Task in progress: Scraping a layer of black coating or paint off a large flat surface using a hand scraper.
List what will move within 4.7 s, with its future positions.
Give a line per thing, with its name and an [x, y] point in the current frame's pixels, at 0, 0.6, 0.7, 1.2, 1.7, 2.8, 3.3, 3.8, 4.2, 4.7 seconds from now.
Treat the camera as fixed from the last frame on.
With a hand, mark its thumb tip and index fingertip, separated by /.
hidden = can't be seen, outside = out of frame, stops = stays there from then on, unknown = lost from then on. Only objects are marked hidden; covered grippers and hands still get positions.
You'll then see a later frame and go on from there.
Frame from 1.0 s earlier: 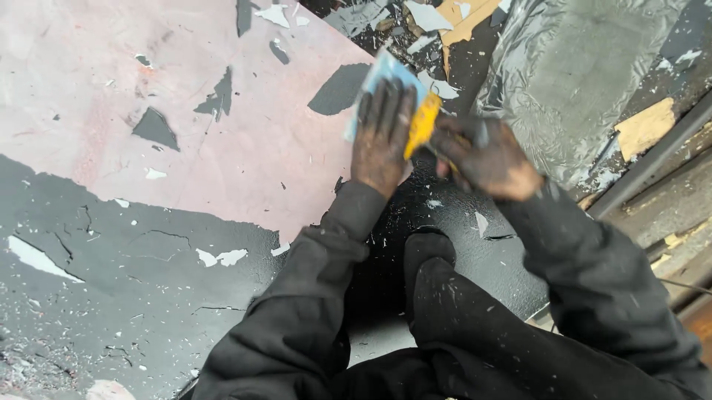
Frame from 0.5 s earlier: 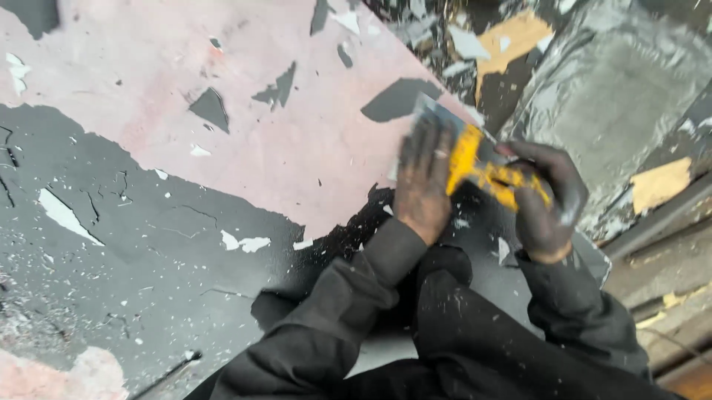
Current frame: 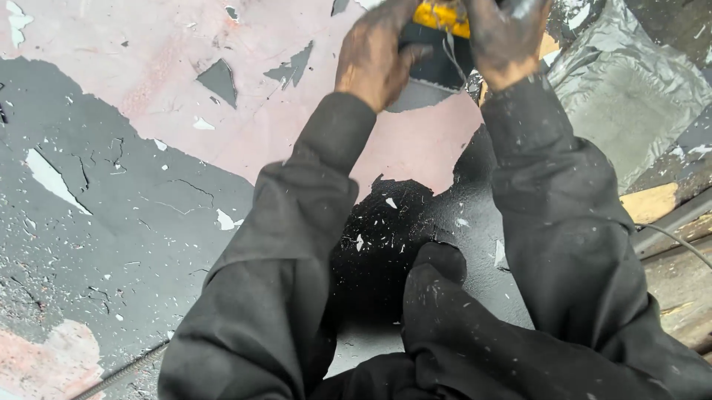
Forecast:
yellow-handled metal scraper: [441, 22] outside [411, 4] [430, 8] [442, 58] hidden [279, 141] [302, 144] [319, 146] [339, 99]
left hand: [429, 48]/outside [420, 28]/outside [425, 29]/outside [428, 34]/outside [425, 93]/[422, 48] [249, 200]/[242, 205] [224, 198]/[228, 203] [236, 193]/[237, 195] [239, 191]/[236, 194] [241, 196]/[242, 199]

